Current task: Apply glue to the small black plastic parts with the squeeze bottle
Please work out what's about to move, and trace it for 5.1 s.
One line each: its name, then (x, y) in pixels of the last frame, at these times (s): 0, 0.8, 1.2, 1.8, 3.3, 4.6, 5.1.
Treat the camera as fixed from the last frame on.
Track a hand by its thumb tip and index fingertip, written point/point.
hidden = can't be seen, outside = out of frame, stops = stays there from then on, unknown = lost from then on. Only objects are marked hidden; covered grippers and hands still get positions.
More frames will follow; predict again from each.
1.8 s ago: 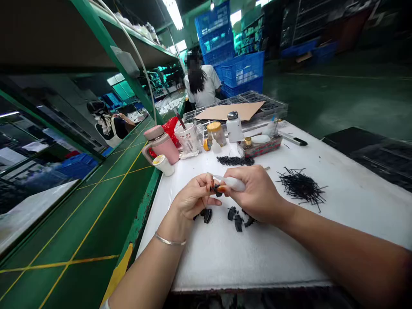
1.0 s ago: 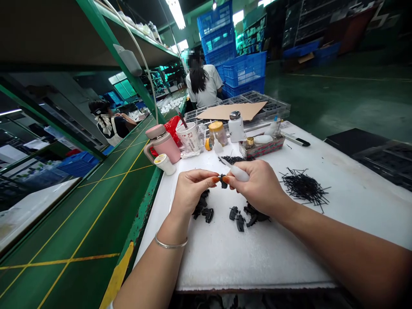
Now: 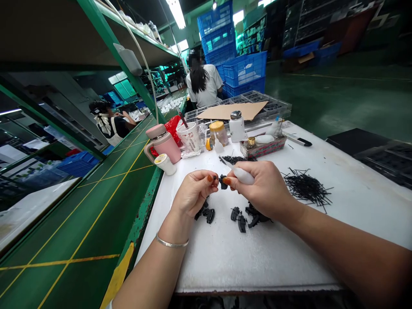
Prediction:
white squeeze glue bottle: (242, 175) (241, 178) (240, 180) (239, 181) (242, 186) (261, 155) (276, 168)
small black plastic part: (223, 182) (222, 180) (221, 179) (221, 179) (223, 181) (199, 180) (196, 170)
left hand: (215, 175)/(215, 177) (217, 176)/(219, 179) (219, 174)/(220, 179) (220, 177)/(218, 179) (224, 180)/(218, 183) (197, 180)/(202, 176) (194, 170)/(197, 171)
right hand: (226, 179)/(232, 187) (229, 179)/(229, 184) (230, 179)/(229, 184) (231, 180)/(228, 185) (238, 185)/(231, 188) (248, 162)/(259, 167) (281, 179)/(276, 179)

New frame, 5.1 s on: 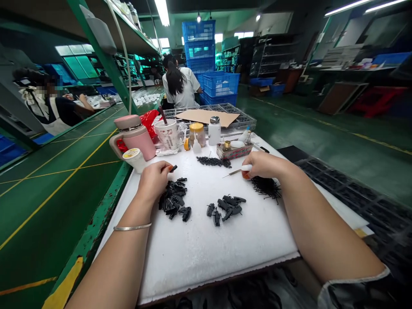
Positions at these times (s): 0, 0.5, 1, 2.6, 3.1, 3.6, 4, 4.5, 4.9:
white squeeze glue bottle: (246, 168) (247, 166) (246, 150) (216, 174) (211, 171) (225, 142) (235, 150) (229, 153) (229, 154)
small black plastic part: (174, 168) (181, 164) (191, 166) (205, 173) (203, 173) (198, 170) stops
left hand: (172, 168)/(175, 169) (182, 169)/(181, 162) (190, 172)/(190, 165) (208, 175)/(206, 172) unknown
right hand: (249, 178)/(246, 178) (252, 174)/(244, 173) (233, 164)/(232, 158) (210, 177)/(211, 176) (206, 178)/(209, 172) (227, 148)/(219, 136) (221, 154)/(230, 151) (219, 155)/(223, 155) (219, 155)/(223, 155)

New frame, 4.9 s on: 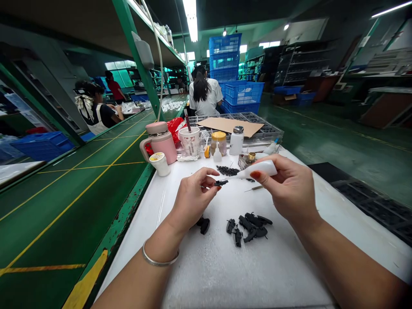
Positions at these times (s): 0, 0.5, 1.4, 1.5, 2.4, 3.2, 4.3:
white squeeze glue bottle: (260, 170) (261, 170) (261, 170) (263, 168) (251, 175) (245, 180) (247, 181)
left hand: (218, 187)/(219, 177) (218, 187)/(219, 177) (219, 186)/(220, 177) (219, 186)/(219, 176) (229, 186)/(223, 179) (223, 182)/(222, 181) (221, 181)/(220, 177)
right hand: (248, 170)/(252, 169) (249, 170)/(252, 170) (249, 170)/(252, 170) (251, 169)/(255, 169) (232, 180)/(231, 178) (228, 186)/(230, 188) (230, 184)/(234, 192)

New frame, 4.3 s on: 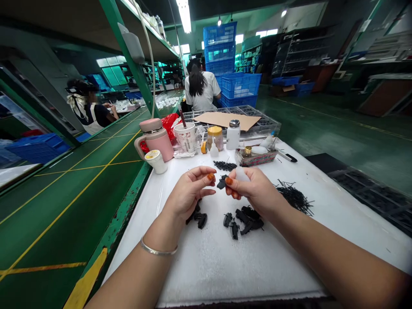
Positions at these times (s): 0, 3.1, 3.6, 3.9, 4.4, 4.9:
white squeeze glue bottle: (241, 175) hidden hidden (254, 156) (249, 177) (242, 184)
small black plastic part: (222, 182) hidden hidden (240, 164) (226, 190) (220, 197)

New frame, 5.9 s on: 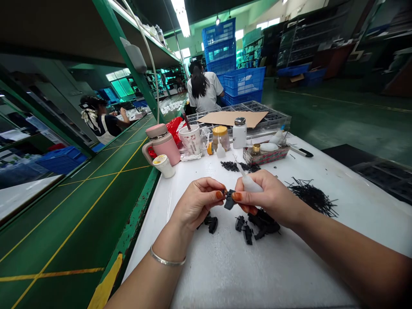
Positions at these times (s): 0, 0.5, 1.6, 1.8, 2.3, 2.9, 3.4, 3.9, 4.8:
white squeeze glue bottle: (250, 185) (250, 185) (249, 182) (250, 182) (250, 183) (249, 183) (248, 186) (246, 197) (248, 209)
small black plastic part: (229, 199) (229, 199) (230, 199) (231, 199) (231, 199) (231, 199) (228, 200) (226, 211) (224, 214)
left hand: (227, 193)/(222, 188) (228, 195)/(223, 190) (227, 191)/(219, 187) (227, 192)/(221, 188) (229, 193)/(222, 189) (230, 197)/(223, 192) (225, 195)/(219, 190) (224, 209)/(216, 201) (224, 207)/(212, 205)
right hand: (231, 199)/(244, 203) (230, 199)/(242, 203) (232, 197)/(244, 202) (232, 196)/(244, 201) (232, 196)/(243, 201) (230, 198)/(241, 200) (227, 200)/(240, 205) (230, 209)/(241, 217) (235, 213)/(243, 222)

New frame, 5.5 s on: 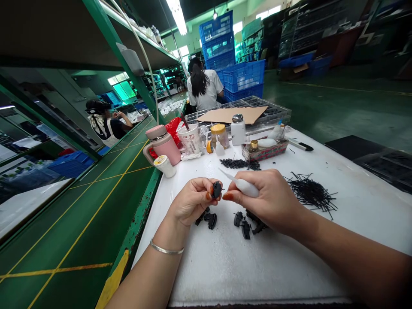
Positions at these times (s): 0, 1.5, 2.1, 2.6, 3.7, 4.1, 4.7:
white squeeze glue bottle: (245, 187) (259, 163) (268, 149) (244, 176) (247, 198) (246, 201) (244, 201)
small black plastic part: (217, 190) (215, 178) (215, 177) (225, 183) (223, 214) stops
left hand: (215, 195)/(211, 194) (217, 184)/(218, 185) (217, 185)/(216, 184) (228, 193)/(223, 190) (214, 203)/(206, 205) (218, 204)/(208, 207) (219, 204)/(212, 207)
right hand: (224, 194)/(237, 199) (243, 168)/(250, 163) (256, 151)/(263, 144) (224, 182)/(233, 189) (224, 216)/(239, 221) (225, 216)/(242, 225) (225, 213)/(237, 222)

